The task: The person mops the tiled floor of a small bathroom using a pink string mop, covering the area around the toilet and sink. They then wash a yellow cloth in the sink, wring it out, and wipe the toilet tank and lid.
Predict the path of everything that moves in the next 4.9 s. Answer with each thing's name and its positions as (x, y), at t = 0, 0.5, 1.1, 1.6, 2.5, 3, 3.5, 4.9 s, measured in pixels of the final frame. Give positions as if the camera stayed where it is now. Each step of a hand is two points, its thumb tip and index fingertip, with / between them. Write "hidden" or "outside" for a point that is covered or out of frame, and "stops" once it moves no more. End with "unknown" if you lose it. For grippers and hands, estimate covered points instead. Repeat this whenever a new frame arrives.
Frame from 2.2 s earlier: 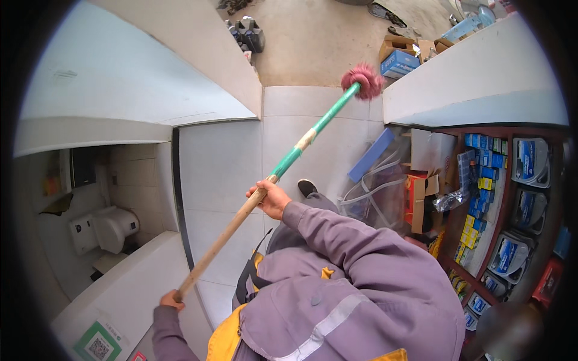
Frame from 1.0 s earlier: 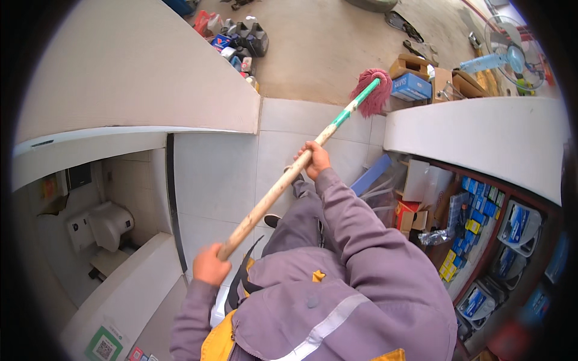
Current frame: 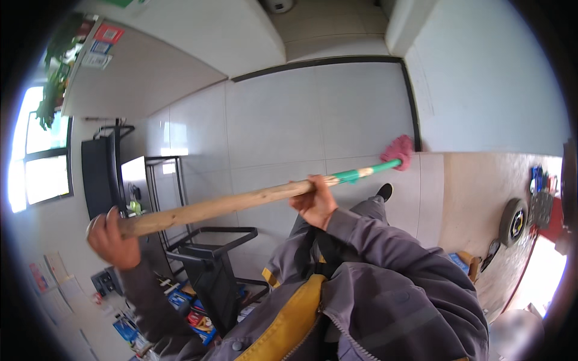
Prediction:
pink string mop with wooden handle: (316, 184) (251, 173) (306, 166) (228, 191) (424, 236) (271, 232) (167, 220) (239, 180)
left hand: (118, 221)/(116, 210) (161, 258)/(156, 250) (241, 263)/(234, 257) (141, 268)/(136, 268) (353, 238)/(343, 239) (152, 225)/(154, 225) (79, 253)/(77, 247) (135, 177)/(137, 184)
right hand: (312, 177)/(299, 183) (246, 178)/(247, 181) (307, 175)/(310, 178) (213, 202)/(214, 205) (428, 223)/(425, 224) (289, 225)/(286, 225) (167, 216)/(167, 220) (266, 180)/(269, 179)

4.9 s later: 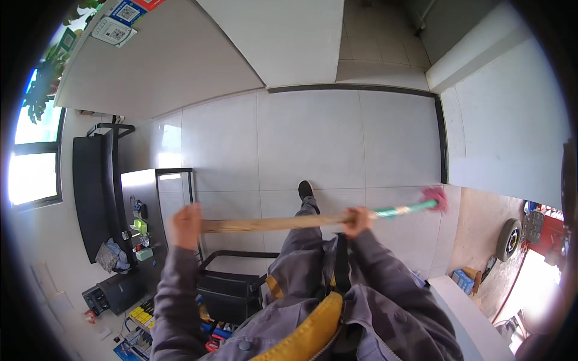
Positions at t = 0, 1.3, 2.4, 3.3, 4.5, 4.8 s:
pink string mop with wooden handle: (352, 217) (445, 106) (453, 209) (480, 228) (418, 47) (412, 31)
left hand: (194, 209)/(196, 218) (427, 61)/(433, 55) (439, 235)/(430, 225) (444, 218)/(443, 214) (321, 96)/(326, 64) (362, 15)/outside
right hand: (357, 211)/(355, 208) (421, 118)/(420, 117) (434, 200)/(431, 203) (469, 219)/(467, 221) (394, 52)/(390, 59) (386, 37)/(383, 44)

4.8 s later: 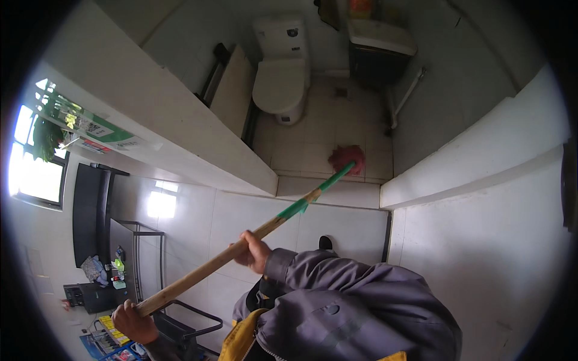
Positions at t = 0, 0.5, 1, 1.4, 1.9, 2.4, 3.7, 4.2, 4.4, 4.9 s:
pink string mop with wooden handle: (269, 227) (275, 185) (300, 123) (306, 120) (304, 116) (309, 153) (290, 189) (224, 229) (250, 254) (296, 290)
left hand: (134, 309)/(129, 305) (217, 281)/(215, 262) (294, 173)/(294, 171) (284, 195)/(287, 193) (281, 180)/(282, 182) (253, 241)/(260, 240) (185, 238)/(192, 240) (86, 240)/(87, 230) (125, 253)/(127, 246) (218, 334)/(221, 326)
right hand: (239, 235)/(237, 240) (271, 190)/(272, 194) (296, 135)/(298, 137) (292, 143)/(294, 147) (294, 137)/(295, 144) (289, 176)/(293, 182) (280, 200)/(280, 207) (210, 223)/(208, 231) (239, 243)/(236, 249) (300, 269)/(299, 271)

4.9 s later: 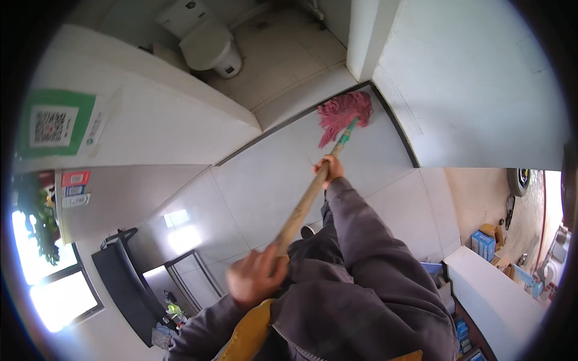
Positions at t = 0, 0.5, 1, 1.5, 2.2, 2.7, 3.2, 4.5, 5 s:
pink string mop with wooden handle: (331, 160) (269, 228) (276, 211) (374, 198) (282, 324) (375, 283) (459, 259) (348, 244) (274, 313)
left hand: (275, 262)/(271, 246) (254, 322)/(243, 310) (226, 308)/(225, 301) (351, 291)/(345, 281) outside outside (400, 308)/(399, 301) (315, 323)/(310, 316) outside
right hand: (325, 156)/(324, 159) (264, 227)/(264, 232) (257, 218)/(258, 218) (362, 200)/(362, 202) (270, 316)/(274, 317) (351, 264)/(352, 267) (457, 246)/(456, 248) (340, 238)/(342, 239) (267, 308)/(268, 309)

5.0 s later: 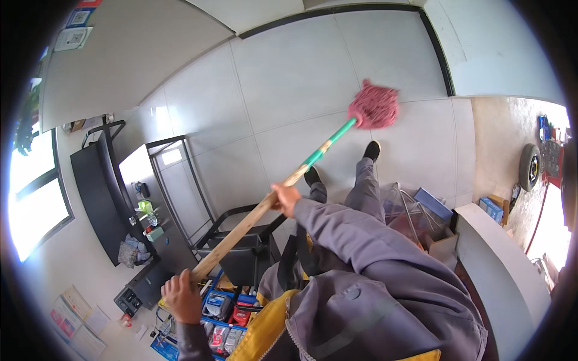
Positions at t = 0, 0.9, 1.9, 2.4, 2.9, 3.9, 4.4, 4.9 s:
pink string mop with wooden handle: (287, 184) (480, 169) hidden (538, 98) (542, 109) outside outside hidden
left hand: (192, 284)/(187, 272) (427, 212)/(421, 212) unknown
right hand: (272, 184)/(272, 189) (447, 163)/(446, 165) (476, 95)/(474, 95) (483, 131)/(483, 133) (493, 123)/(491, 123) (459, 10)/(456, 6) outside unknown

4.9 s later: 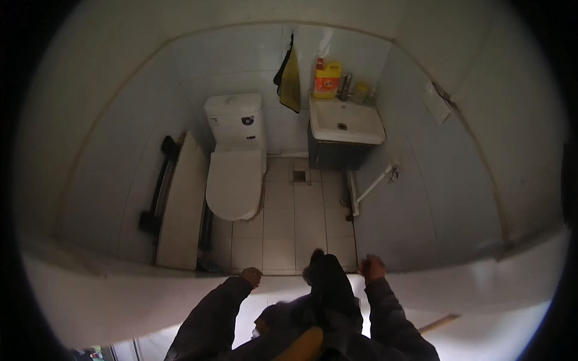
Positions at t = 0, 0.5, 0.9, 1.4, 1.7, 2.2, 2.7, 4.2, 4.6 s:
yellow and dark gray cloth: (288, 81) (288, 81) (273, 72) (284, 86) (289, 81) (273, 85) (319, 121) (327, 137) (338, 129)
chrome faucet handle: (348, 79) (348, 79) (348, 79) (348, 79) (348, 79) (348, 79) (332, 76) (344, 77) (344, 77)
left hand: (251, 277)/(253, 274) (275, 178)/(275, 180) (264, 96)/(263, 97) (287, 73)/(283, 73) (290, 72)/(291, 76) (285, 68)/(283, 68) (320, 98)/(320, 97) (324, 116)/(324, 126) (327, 110)/(324, 111)
right hand: (357, 256)/(357, 254) (290, 73)/(293, 76) (282, 46)/(282, 52) (295, 34)/(291, 37) (289, 29)/(286, 35) (304, 44)/(302, 48) (336, 71)/(335, 64) (328, 117)/(331, 123) (340, 113)/(345, 112)

